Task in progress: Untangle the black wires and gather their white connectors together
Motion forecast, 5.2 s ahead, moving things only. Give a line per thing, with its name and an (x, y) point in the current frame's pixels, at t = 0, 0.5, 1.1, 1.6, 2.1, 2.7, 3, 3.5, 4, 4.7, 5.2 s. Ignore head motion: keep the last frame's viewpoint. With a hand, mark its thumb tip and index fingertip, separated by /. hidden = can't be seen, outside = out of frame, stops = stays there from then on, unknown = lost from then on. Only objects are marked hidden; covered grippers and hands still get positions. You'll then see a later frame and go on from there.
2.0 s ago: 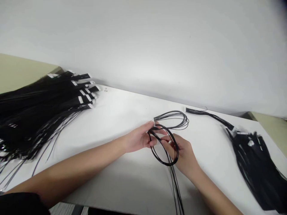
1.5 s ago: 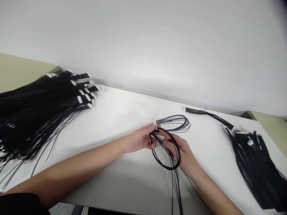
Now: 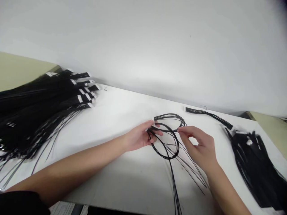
black wire harness with white connectors: (165, 127) (165, 127) (167, 133) (168, 135) (168, 138) (168, 139) (169, 141) (169, 141) (166, 129) (166, 137) (166, 137)
left hand: (153, 120)/(159, 127) (154, 120)/(159, 128) (158, 123)/(161, 132) (159, 126)/(161, 133) (163, 130)/(162, 138) (163, 132)/(163, 140) (164, 134)/(165, 142) (163, 134)/(165, 141) (154, 121)/(160, 128) (155, 127)/(161, 135) (155, 128)/(161, 137)
right hand: (182, 134)/(180, 131) (203, 130)/(201, 132) (181, 137)/(181, 138) (177, 138)/(175, 140) (176, 136)/(176, 140) (175, 135)/(174, 138) (176, 136)/(174, 138) (174, 138)/(173, 141) (192, 132)/(188, 136) (159, 146)/(155, 144) (162, 149)/(158, 150)

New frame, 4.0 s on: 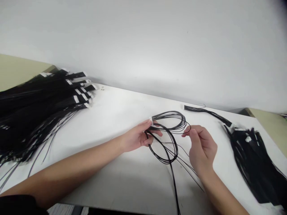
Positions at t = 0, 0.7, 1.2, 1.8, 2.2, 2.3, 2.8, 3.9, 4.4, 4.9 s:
black wire harness with white connectors: (164, 128) (164, 136) (164, 136) (164, 138) (164, 137) (164, 135) (165, 129) (165, 132) (166, 134) (166, 137)
left hand: (152, 120)/(158, 127) (153, 126)/(159, 135) (153, 127)/(159, 136) (154, 128)/(159, 137) (154, 128)/(159, 136) (153, 126)/(158, 134) (154, 122)/(159, 129) (155, 124)/(159, 132) (156, 125)/(159, 134) (158, 129)/(160, 138)
right hand: (190, 131)/(186, 134) (157, 145)/(153, 143) (160, 148)/(156, 150) (154, 146)/(154, 145) (158, 140)/(157, 139) (157, 142)/(159, 140) (197, 129)/(189, 127) (181, 139)/(177, 144) (183, 140)/(179, 145) (184, 138)/(180, 140)

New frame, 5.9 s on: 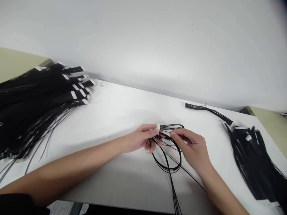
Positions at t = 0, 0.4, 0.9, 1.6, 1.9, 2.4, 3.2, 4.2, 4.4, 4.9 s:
black wire harness with white connectors: (168, 137) (166, 135) (167, 136) (166, 127) (166, 127) (166, 126) (167, 130) (168, 133) (168, 133) (169, 137)
left hand: (160, 129)/(162, 138) (158, 124)/(162, 134) (161, 124)/(156, 129) (154, 117)/(151, 125) (154, 118)/(151, 125) (154, 118)/(152, 125) (157, 120)/(153, 127) (160, 126)/(157, 129) (160, 127)/(159, 129) (161, 130)/(160, 133)
right hand: (173, 134)/(171, 136) (173, 134)/(171, 136) (173, 134)/(171, 133) (174, 137)/(176, 139) (162, 141)/(161, 143) (171, 137)/(171, 139) (204, 126)/(203, 123) (177, 134)/(178, 140) stops

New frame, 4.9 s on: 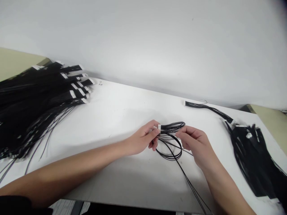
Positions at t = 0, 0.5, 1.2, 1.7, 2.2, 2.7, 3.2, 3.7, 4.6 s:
black wire harness with white connectors: (169, 135) (168, 135) (164, 125) (166, 128) (167, 132) (167, 130) (165, 123) (167, 128) (167, 131)
left hand: (161, 128)/(161, 131) (162, 126)/(159, 130) (153, 117)/(150, 124) (156, 121)/(155, 127) (157, 124)/(158, 131) (156, 123)/(158, 130) (153, 117)/(153, 123) (157, 121)/(154, 127) (159, 123)/(154, 128)
right hand: (175, 132)/(178, 138) (174, 131)/(172, 132) (177, 128)/(189, 123) (158, 140)/(155, 140) (160, 140)/(161, 144) (162, 142)/(164, 141) (180, 143)/(179, 144) (203, 127)/(195, 125) (179, 136)/(181, 143)

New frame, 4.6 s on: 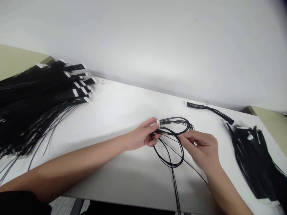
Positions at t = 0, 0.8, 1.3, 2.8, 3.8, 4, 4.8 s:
black wire harness with white connectors: (169, 131) (169, 135) (169, 135) (169, 136) (169, 137) (169, 137) (169, 139)
left hand: (161, 123)/(155, 127) (163, 127)/(159, 132) (162, 127)/(160, 132) (163, 127)/(159, 131) (163, 128)/(159, 133) (163, 128)/(159, 133) (165, 131)/(162, 136)
right hand: (181, 136)/(182, 143) (179, 132)/(178, 137) (176, 133)/(175, 136) (178, 135)/(175, 133) (178, 135)/(174, 135) (177, 136)/(174, 135) (173, 136)/(172, 138)

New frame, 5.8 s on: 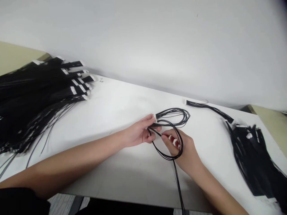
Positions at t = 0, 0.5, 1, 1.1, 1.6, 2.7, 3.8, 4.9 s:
black wire harness with white connectors: (167, 124) (168, 125) (168, 126) (168, 126) (168, 127) (168, 127) (169, 128) (168, 134)
left hand: (157, 118)/(152, 123) (158, 119)/(154, 125) (158, 120)/(153, 125) (158, 120)/(153, 125) (159, 120)/(154, 125) (158, 120)/(156, 126) (158, 120)/(152, 125) (161, 126)/(159, 131)
right hand: (164, 138)/(164, 138) (165, 137)/(164, 142) (165, 138)/(165, 141) (165, 138)/(164, 141) (164, 138)/(164, 143) (166, 138)/(169, 141) (221, 125)/(217, 124) (177, 138)/(178, 142)

